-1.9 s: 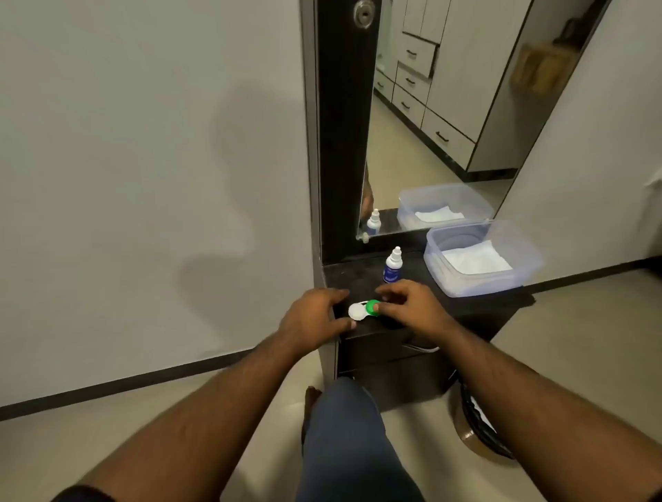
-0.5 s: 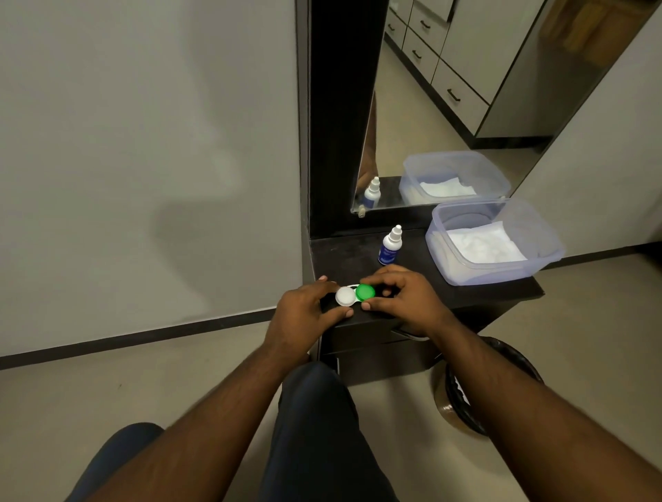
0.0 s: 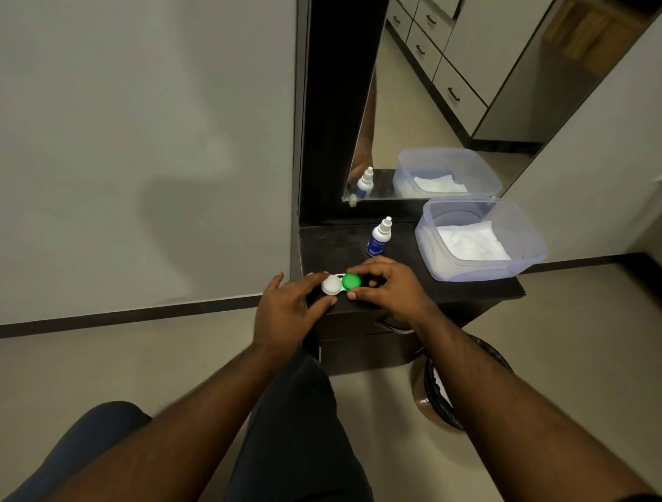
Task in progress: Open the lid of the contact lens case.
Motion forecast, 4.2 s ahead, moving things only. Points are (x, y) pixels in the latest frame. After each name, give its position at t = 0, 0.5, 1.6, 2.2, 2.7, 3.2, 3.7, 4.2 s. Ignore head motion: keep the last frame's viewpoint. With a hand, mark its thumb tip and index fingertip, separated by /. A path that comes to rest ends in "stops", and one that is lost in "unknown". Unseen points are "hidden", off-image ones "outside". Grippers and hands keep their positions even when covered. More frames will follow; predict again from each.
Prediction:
translucent white lens case cap: (332, 285) (332, 284) (323, 265) stops
left hand: (333, 298)/(325, 268) (339, 301)/(330, 255) (321, 248)/(314, 252) (339, 300)/(333, 279) (339, 300)/(333, 282) (344, 303)/(332, 288) stops
right hand: (349, 295)/(347, 270) (349, 296)/(346, 271) (350, 297)/(347, 271) (349, 299)/(344, 276) (352, 298)/(343, 276) (345, 296)/(351, 278) (345, 297)/(352, 285) (352, 296)/(340, 281)

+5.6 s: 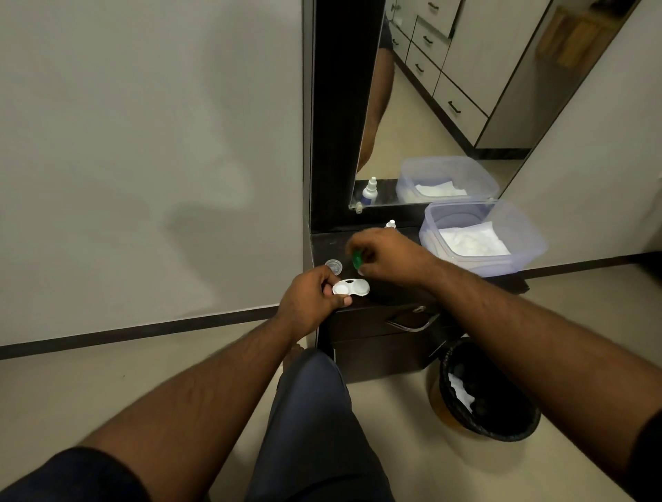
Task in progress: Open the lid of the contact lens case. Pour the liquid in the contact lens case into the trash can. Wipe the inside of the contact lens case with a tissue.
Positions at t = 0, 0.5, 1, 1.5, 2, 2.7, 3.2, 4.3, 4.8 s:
white contact lens case: (351, 288) (351, 288) (350, 287) (408, 298) (545, 329) (561, 353) hidden (532, 319) (399, 304)
left hand: (351, 299)/(341, 289) (350, 300)/(341, 289) (350, 300)/(343, 288) (403, 310)/(399, 290) (506, 323)/(504, 283) (461, 303)/(491, 283) (466, 303)/(493, 283) (491, 300)/(490, 303) (394, 296)/(392, 301)
right hand: (360, 266)/(346, 248) (353, 273)/(348, 249) (363, 273)/(362, 254) (416, 317)/(419, 288) (544, 347)/(559, 328) (570, 363)/(567, 354) (560, 345)/(549, 337) (542, 340)/(542, 313) (413, 318)/(406, 288)

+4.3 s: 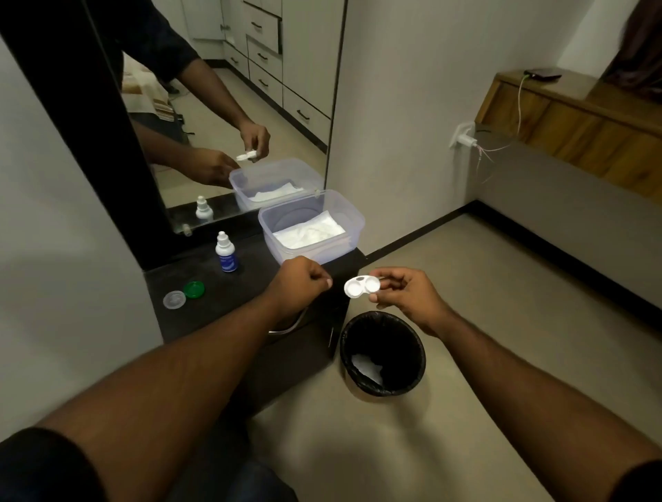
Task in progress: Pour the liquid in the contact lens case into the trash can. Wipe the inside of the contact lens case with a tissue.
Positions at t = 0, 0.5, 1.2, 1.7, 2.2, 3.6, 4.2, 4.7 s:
white contact lens case: (362, 286) (240, 315) (229, 307) (227, 306) (226, 305) (226, 305) (225, 305) (212, 308)
white tissue: (308, 231) (308, 231) (308, 231) hidden hidden (303, 236) (277, 219) (235, 287)
left hand: (327, 280)/(329, 283) (231, 309)/(233, 314) (216, 305)/(220, 310) (213, 304)/(217, 309) (214, 303)/(217, 307) (213, 302)/(217, 307) (211, 304)/(214, 309) (199, 312)/(202, 316)
right hand: (373, 300)/(368, 277) (257, 323)/(244, 297) (300, 240)/(293, 240) (281, 250)/(276, 252) (275, 247)/(272, 248) (315, 243)/(310, 241) (273, 198)/(261, 201) (234, 263)/(231, 254)

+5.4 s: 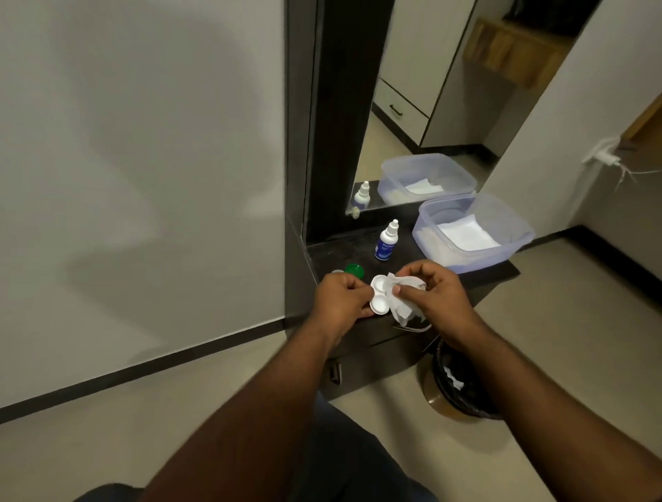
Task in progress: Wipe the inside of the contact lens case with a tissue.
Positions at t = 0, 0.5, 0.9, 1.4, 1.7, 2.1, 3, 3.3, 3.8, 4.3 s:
white tissue: (404, 297) (391, 318) (386, 321) (386, 324) (386, 324) (403, 306) (399, 318) (397, 322) (402, 312) (391, 301)
right hand: (394, 289)/(397, 278) (389, 309)/(379, 299) (387, 313)/(376, 302) (392, 300)/(384, 291) (385, 297)/(375, 292) (394, 301)/(378, 293) (391, 312)/(375, 294) (404, 304)/(388, 299) (398, 291)/(386, 286) (397, 303)/(382, 292)

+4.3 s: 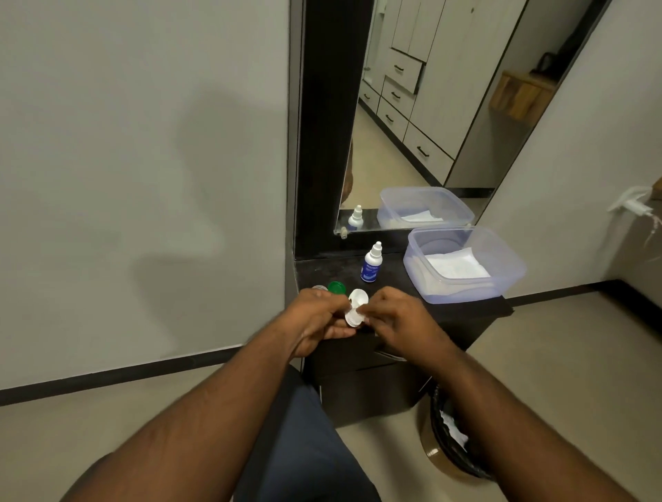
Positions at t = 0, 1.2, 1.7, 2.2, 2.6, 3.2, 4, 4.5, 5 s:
white tissue: (364, 319) (370, 335) (357, 337) (364, 336) (369, 335) (377, 334) (367, 346) (361, 354) (363, 348)
left hand: (352, 310)/(354, 306) (351, 312)/(352, 311) (349, 311)/(351, 312) (350, 310)/(351, 310) (349, 308)/(352, 311) (352, 314)/(348, 310) (346, 318)/(348, 306) stops
right hand: (369, 321)/(356, 309) (375, 314)/(370, 304) (355, 320)/(347, 309) (365, 335)/(359, 323) (369, 331)/(364, 323) (383, 316)/(376, 304) (353, 330)/(352, 322) (353, 327)/(347, 322) (361, 323)/(353, 317)

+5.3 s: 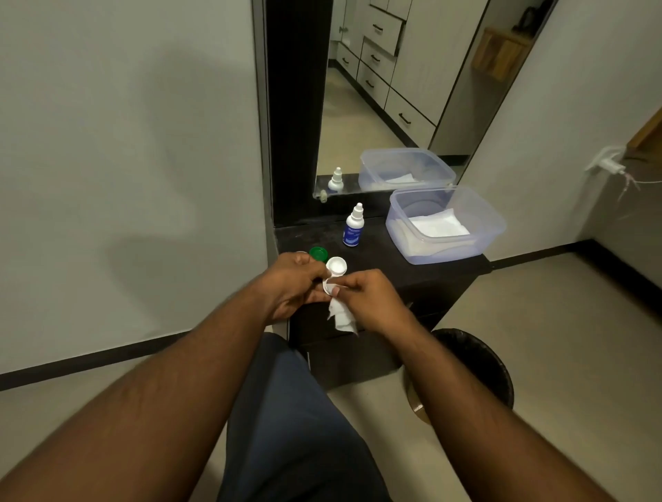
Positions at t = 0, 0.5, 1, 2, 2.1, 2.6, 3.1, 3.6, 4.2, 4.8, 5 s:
white tissue: (342, 313) (350, 308) (357, 303) hidden hidden (336, 324) (364, 302) (359, 311) (350, 317) (339, 323) (337, 324)
right hand: (329, 284)/(325, 280) (364, 303)/(345, 289) (349, 284)/(339, 282) (371, 296)/(345, 290) (370, 287)/(349, 285) (344, 299)/(331, 294) (360, 275)/(350, 271) (354, 283)/(344, 283) (350, 289)/(342, 283) (347, 297)/(344, 285) (346, 299)/(344, 289)

